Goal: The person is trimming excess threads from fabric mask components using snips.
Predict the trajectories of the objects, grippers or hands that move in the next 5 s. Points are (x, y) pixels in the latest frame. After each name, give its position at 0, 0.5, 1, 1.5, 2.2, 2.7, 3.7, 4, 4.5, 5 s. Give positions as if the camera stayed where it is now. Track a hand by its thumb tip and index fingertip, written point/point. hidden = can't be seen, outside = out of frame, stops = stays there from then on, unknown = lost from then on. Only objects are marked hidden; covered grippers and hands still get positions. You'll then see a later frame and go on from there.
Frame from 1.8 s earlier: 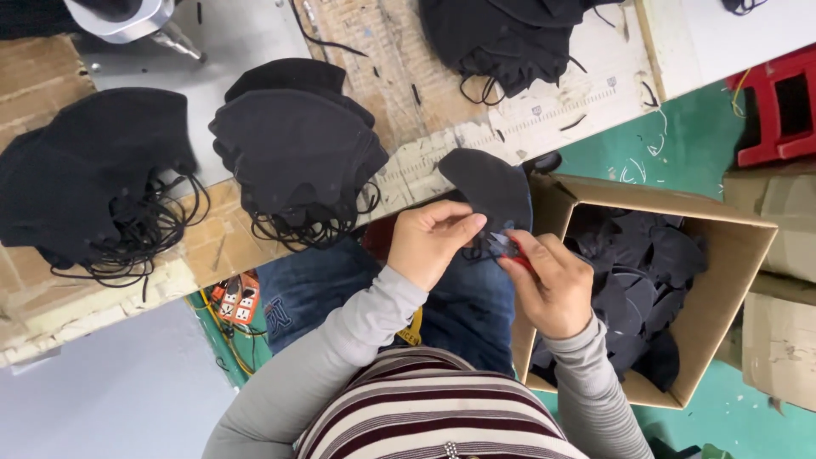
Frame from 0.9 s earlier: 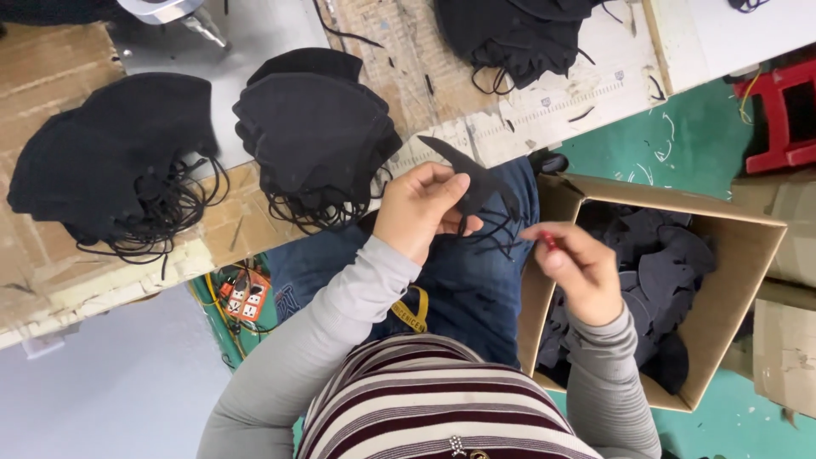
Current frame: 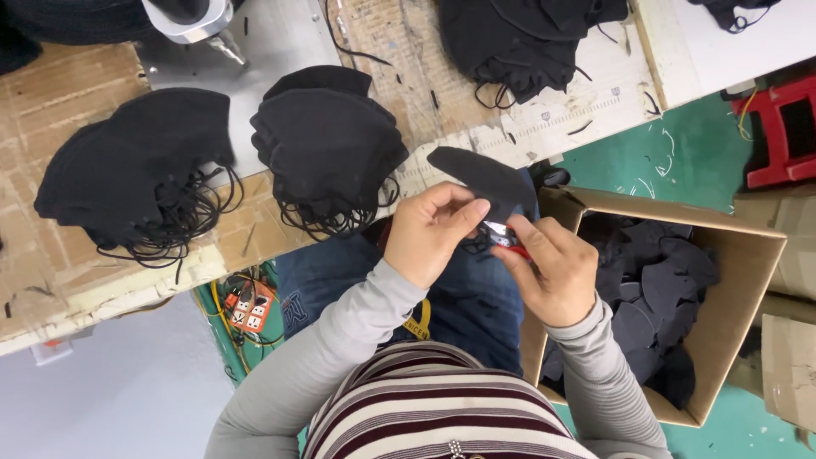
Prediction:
red thread snips: (513, 244) (538, 268) (513, 246) (554, 148) (418, 120) (467, 68) (467, 78) stops
black fabric mask: (487, 182) (452, 181) (446, 185) (375, 156) (394, 160) (385, 158) hidden hidden hidden hidden
stack of black masks: (329, 148) (329, 148) (329, 148) (329, 148) (337, 136) (367, 164) (396, 160) (408, 166) (405, 143) (411, 148)
left hand: (483, 207)/(482, 208) (461, 202)/(462, 167) (446, 197)/(462, 180) (367, 179)/(350, 169) (352, 173)/(307, 150) (372, 168)/(346, 84) (386, 216)/(350, 101) (399, 189)/(371, 89) (394, 186)/(374, 96) (400, 189)/(384, 100)
right hand: (496, 249)/(511, 217) (524, 275)/(527, 247) (502, 256)/(508, 216) (518, 145)/(522, 138) (398, 143)/(404, 122) (453, 84)/(469, 62) (417, 194)/(423, 115) (413, 208)/(408, 109) (433, 196)/(473, 67) (412, 193)/(446, 71)

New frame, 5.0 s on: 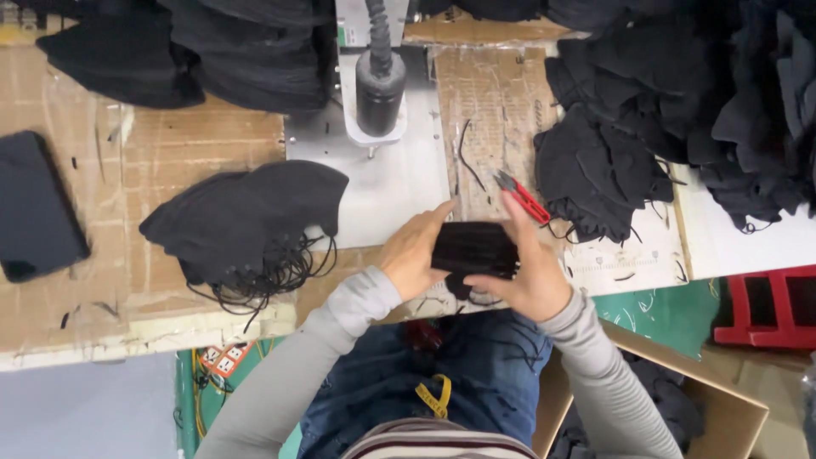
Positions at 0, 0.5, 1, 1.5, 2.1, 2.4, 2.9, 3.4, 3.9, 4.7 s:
stack of black masks: (474, 250) (465, 227) (463, 241) (389, 260) (109, 6) (155, 38) stops
stack of black masks: (246, 222) (246, 222) (246, 222) (246, 222) (246, 222) (246, 222) (239, 232) (231, 247) (249, 259) (313, 320)
left hand: (450, 278)/(451, 202) (463, 243)/(444, 217) (443, 267)/(441, 201) (371, 276)/(336, 223) (149, 23)/(129, 38) (116, 35)/(70, 84) (264, 235)/(208, 196) (264, 229)/(245, 203) (312, 271)/(249, 197) (327, 280)/(311, 266)
right hand: (468, 288)/(514, 194) (471, 223)/(491, 192) (453, 278)/(470, 215) (427, 284)/(431, 207) (487, 245)/(486, 228) (425, 214)/(420, 200) (389, 186)/(386, 177) (277, 202)/(271, 181) (308, 261)/(295, 203) (386, 281)/(379, 207)

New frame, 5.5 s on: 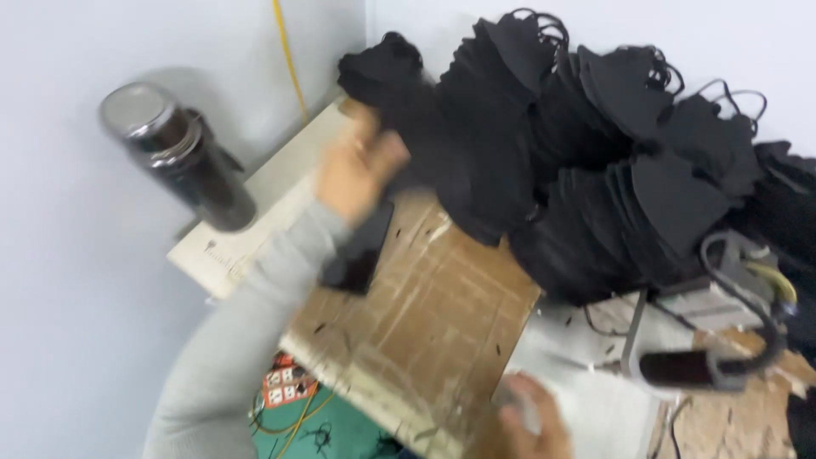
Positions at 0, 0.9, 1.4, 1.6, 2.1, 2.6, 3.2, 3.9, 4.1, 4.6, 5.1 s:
black fabric mask: hidden hidden hidden hidden outside outside outside (522, 358) (523, 369) (520, 327) (550, 359)
right hand: (504, 407)/(512, 381) (518, 458)/(521, 434) outside outside outside outside outside outside outside outside outside

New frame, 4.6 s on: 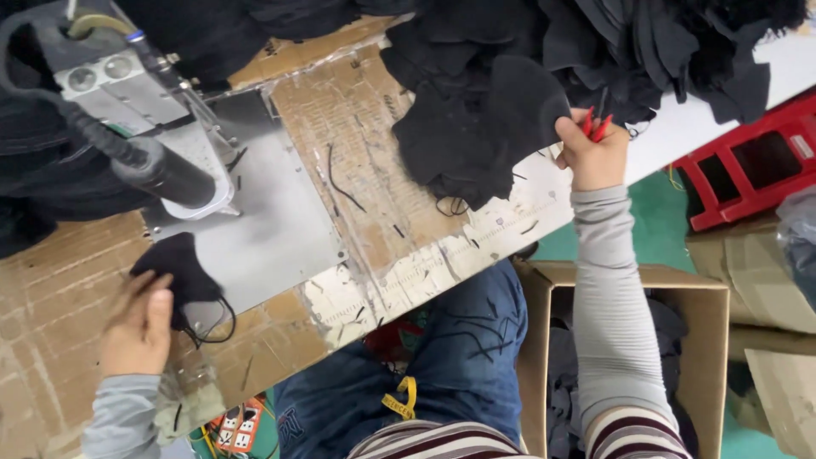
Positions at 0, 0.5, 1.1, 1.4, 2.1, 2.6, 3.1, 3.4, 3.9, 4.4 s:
red thread snips: (595, 125) (593, 179) (408, 192) (411, 260) (436, 307) (446, 381) (466, 303) (465, 303) (469, 299) (471, 182)
black fabric mask: (176, 272) (171, 291) stops
black fabric mask: (525, 105) (502, 196) (320, 251) (290, 239) (374, 246) (387, 262) (369, 270) (368, 274) (360, 262) (336, 273)
left hand: (164, 299)/(162, 287) (403, 259)/(391, 229) (331, 287)/(329, 299) (300, 278)/(302, 285) (398, 274)/(401, 271) (400, 284)/(405, 270) (376, 276)/(378, 240) (375, 276)/(381, 249) (356, 282)/(351, 267) (338, 267)/(323, 245)
right hand: (556, 126)/(557, 121) (559, 192)/(560, 182) (402, 203)/(391, 179) (398, 255)/(389, 242) (429, 313)/(425, 283) (452, 361)/(441, 334) (462, 313)/(454, 279) (461, 313)/(454, 277) (460, 301)/(456, 277) (454, 179)/(454, 168)

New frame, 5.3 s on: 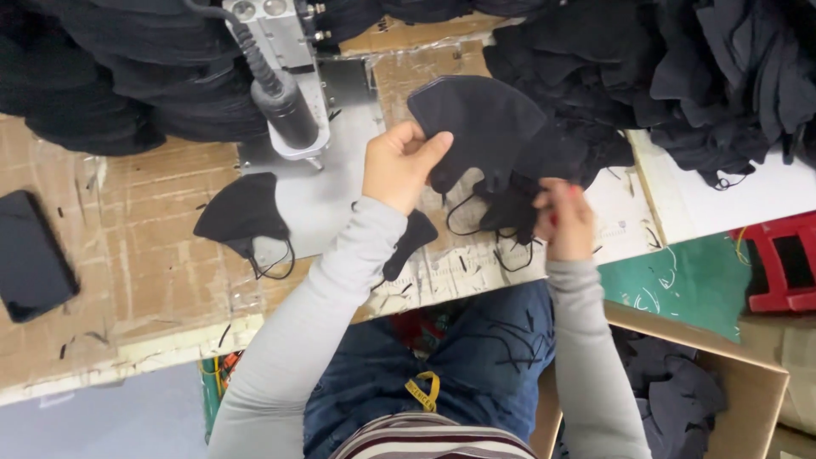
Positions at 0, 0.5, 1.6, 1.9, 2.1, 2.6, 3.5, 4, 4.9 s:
red thread snips: (565, 204) (562, 255) (495, 300) (495, 301) (483, 299) (540, 315) (477, 354) (513, 293) (518, 183)
black fabric mask: (478, 124) (497, 184) (486, 228) (486, 229) (480, 231) (465, 231) (431, 212) (439, 230) (379, 230)
left hand: (446, 137)/(443, 142) (470, 203)/(457, 208) (476, 259)/(464, 269) (476, 260)/(471, 261) (468, 264)/(466, 252) (449, 250)/(454, 222) (426, 231)/(426, 202) (428, 238)/(433, 212) (359, 242)/(338, 213)
right hand: (555, 189)/(543, 185) (533, 250)/(539, 224) (487, 308)/(495, 277) (484, 307)/(493, 276) (477, 310)/(490, 279) (527, 328)/(529, 298) (465, 332)/(464, 321) (501, 298)/(507, 262) (523, 186)/(523, 173)

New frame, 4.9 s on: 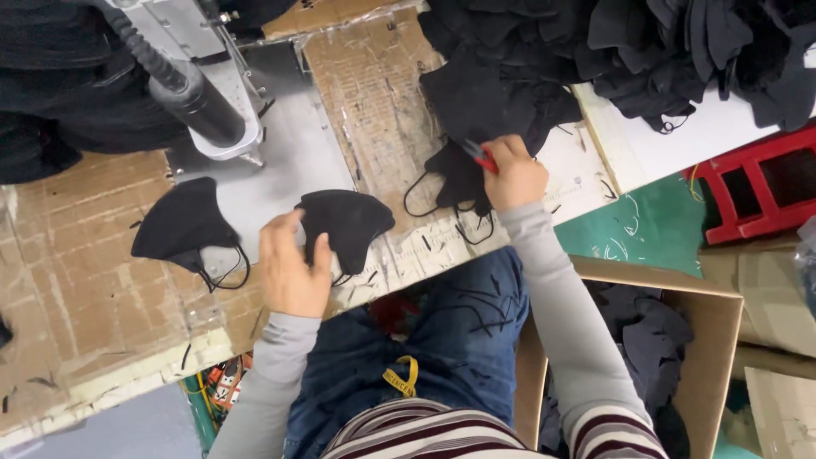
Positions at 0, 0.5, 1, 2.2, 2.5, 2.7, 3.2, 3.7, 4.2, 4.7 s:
red thread snips: (482, 157) (558, 184) (502, 266) (556, 114) (498, 154) (488, 204) (496, 166) (533, 151) (474, 259) (492, 299)
black fabric mask: (482, 115) (479, 210) (436, 193) (339, 226) (322, 222) stops
black fabric mask: hidden hidden hidden (507, 124) (490, 133) (465, 177) (440, 177) (456, 181) (455, 184) (443, 197)
left hand: (326, 237)/(299, 210) (432, 219)/(443, 211) (423, 215)/(435, 204) (331, 238)/(272, 202) (372, 223)/(363, 205) (442, 220)/(421, 195) (414, 189)/(414, 180) (436, 203)/(438, 188) (447, 215)/(447, 209) (427, 226)/(430, 205)
right hand: (487, 159)/(486, 147) (528, 200)/(526, 189) (507, 262)/(502, 232) (530, 122)/(545, 113) (487, 160)/(497, 154) (471, 204)/(480, 204) (481, 172)/(489, 153) (510, 164)/(512, 159) (466, 269)/(469, 238) (483, 299)/(480, 272)

